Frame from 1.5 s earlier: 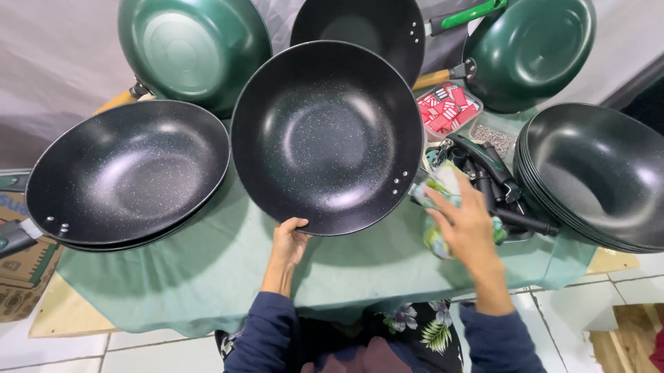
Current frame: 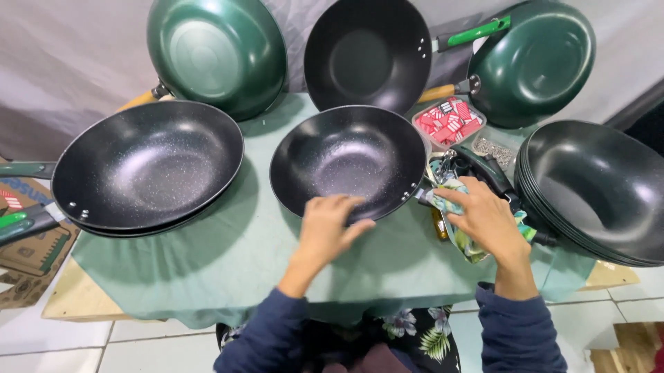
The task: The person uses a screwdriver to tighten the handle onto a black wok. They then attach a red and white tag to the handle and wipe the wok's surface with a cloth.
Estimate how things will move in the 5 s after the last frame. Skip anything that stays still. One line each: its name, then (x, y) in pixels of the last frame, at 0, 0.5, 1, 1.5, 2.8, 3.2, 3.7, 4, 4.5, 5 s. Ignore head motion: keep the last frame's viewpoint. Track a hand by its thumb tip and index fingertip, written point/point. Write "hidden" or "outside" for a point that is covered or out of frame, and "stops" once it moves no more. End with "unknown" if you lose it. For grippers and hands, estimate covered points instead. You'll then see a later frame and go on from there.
green wok with black speckled interior and tagged black handle: (350, 166) (350, 159) (352, 141) (324, 142) (340, 149) (358, 147) (357, 142) (360, 139) (339, 134) (338, 135)
green and white patterned cloth: (467, 220) (394, 238) (368, 184) (287, 184) (304, 220) (325, 238) (313, 228) (314, 223) (309, 225) (245, 248)
left hand: (372, 223)/(362, 200) (377, 194)/(373, 190) (296, 173)/(313, 177) (251, 202)/(274, 198) (284, 207)/(283, 213) (287, 216)/(288, 221) (280, 206)/(282, 198) (283, 200)/(285, 191) (275, 209)/(277, 199) (205, 243)/(209, 233)
right hand: (449, 215)/(436, 196) (393, 245)/(381, 235) (355, 211)/(354, 178) (261, 229)/(239, 211) (390, 148)/(384, 146) (407, 137)/(398, 137) (419, 135)/(408, 135) (421, 142)/(409, 141) (413, 141)/(400, 139) (413, 141)/(403, 143)

